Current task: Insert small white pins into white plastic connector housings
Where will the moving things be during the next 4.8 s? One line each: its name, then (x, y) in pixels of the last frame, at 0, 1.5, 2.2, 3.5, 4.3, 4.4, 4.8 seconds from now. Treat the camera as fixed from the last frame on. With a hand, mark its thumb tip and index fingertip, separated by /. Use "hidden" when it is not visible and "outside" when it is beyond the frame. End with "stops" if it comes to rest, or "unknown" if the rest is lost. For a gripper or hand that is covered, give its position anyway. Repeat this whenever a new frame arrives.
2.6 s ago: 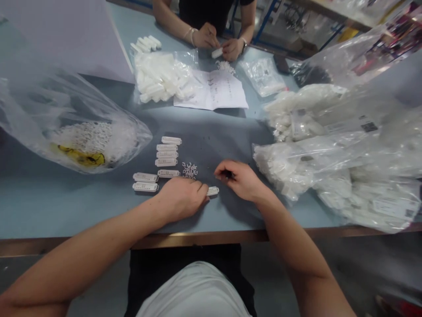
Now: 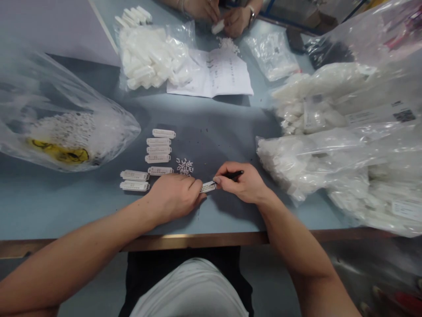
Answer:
thin black insertion tool: (232, 175) (228, 176) (221, 166) (224, 179) (231, 177) (231, 177) (226, 184)
right hand: (215, 179)/(216, 182) (212, 178)/(214, 183) (209, 164)/(206, 168) (220, 182)/(213, 183) (222, 180)/(212, 179) (222, 181)/(213, 180) (219, 186)/(213, 188)

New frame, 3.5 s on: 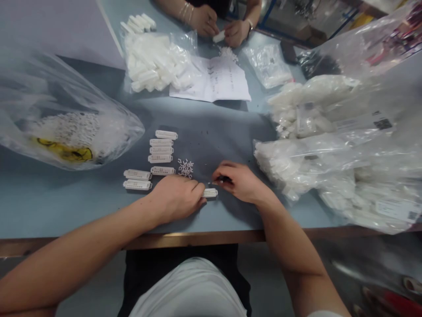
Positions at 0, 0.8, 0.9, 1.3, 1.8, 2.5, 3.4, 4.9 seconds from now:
white plastic connector housing: (209, 193) (208, 186) stops
thin black insertion tool: (224, 179) (231, 177) (231, 177) (226, 183) (226, 185) (224, 180) (234, 175) (228, 179)
left hand: (204, 198)/(194, 195) (203, 194)/(196, 185) (202, 194)/(195, 185) (204, 193)/(192, 190) stops

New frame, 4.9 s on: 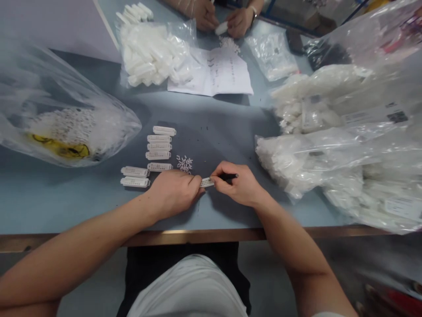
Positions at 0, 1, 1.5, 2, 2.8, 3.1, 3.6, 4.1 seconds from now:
thin black insertion tool: (227, 176) (204, 154) (228, 174) (222, 184) (219, 174) (236, 156) (233, 170) (229, 172)
right hand: (214, 178)/(216, 182) (203, 158)/(198, 158) (218, 175)/(215, 178) (224, 181)/(212, 185) (213, 185)/(213, 182) (226, 161)/(219, 166) (218, 172)/(219, 175) (217, 174)/(218, 179)

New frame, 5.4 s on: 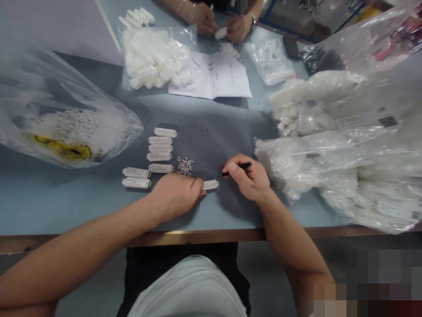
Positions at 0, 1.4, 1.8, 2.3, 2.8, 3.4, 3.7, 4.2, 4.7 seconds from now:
thin black insertion tool: (238, 168) (226, 172) (232, 170) (232, 170) (225, 180) (224, 180) (222, 181) (222, 182) (219, 181)
right hand: (226, 165)/(225, 175) (218, 174)/(211, 173) (223, 173)/(219, 173) (223, 174)/(219, 174) (214, 183)/(210, 185) (212, 183)/(209, 184) (211, 185)/(208, 187) (212, 186)/(209, 188) (214, 190)/(210, 189)

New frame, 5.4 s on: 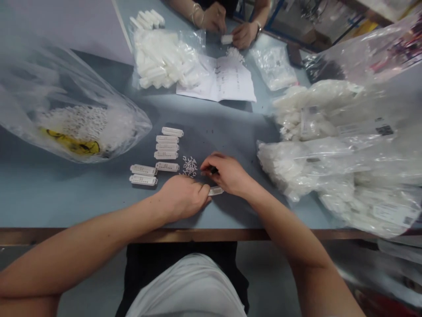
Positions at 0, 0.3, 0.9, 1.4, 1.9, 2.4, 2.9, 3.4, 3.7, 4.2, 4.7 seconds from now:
thin black insertion tool: (213, 170) (202, 169) (200, 166) (230, 164) (212, 160) (203, 163) (230, 165) (226, 183) (226, 181) (226, 181) (229, 175)
left hand: (210, 197)/(199, 196) (210, 198)/(199, 195) (210, 197)/(199, 194) (208, 195)/(198, 193) (210, 193)/(198, 192) (209, 193)/(198, 192) (208, 192)/(198, 189) stops
right hand: (209, 173)/(202, 172) (204, 172)/(199, 172) (206, 168)/(197, 169) (221, 167)/(221, 165) (209, 161)/(201, 160) (210, 165)/(200, 165) (219, 166)/(214, 167) (215, 185)/(211, 187) (216, 186)/(213, 187) (217, 187)/(215, 189) (217, 183)/(218, 180)

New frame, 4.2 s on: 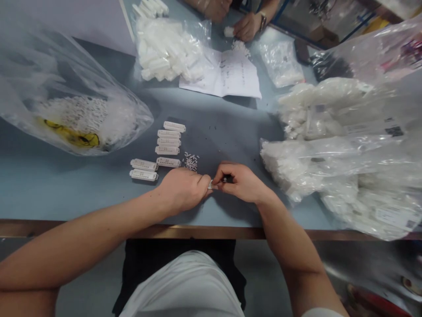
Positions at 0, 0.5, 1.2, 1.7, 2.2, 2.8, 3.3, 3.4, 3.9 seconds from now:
white plastic connector housing: (212, 186) (215, 182) (217, 183) (217, 181) (218, 182) (214, 176) stops
thin black insertion tool: (228, 179) (231, 172) (256, 159) (258, 163) (254, 164) (236, 173) (234, 173) stops
left hand: (212, 188)/(200, 187) (211, 186)/(198, 185) (217, 191)/(201, 187) (208, 184)/(210, 182) (204, 182)/(211, 180) (211, 181)/(203, 175) stops
right hand: (219, 185)/(217, 186) (218, 180)/(219, 177) (266, 145)/(242, 158) (259, 153)/(236, 164) (247, 157)/(233, 167) (222, 175)/(224, 175) (219, 174)/(221, 176) stops

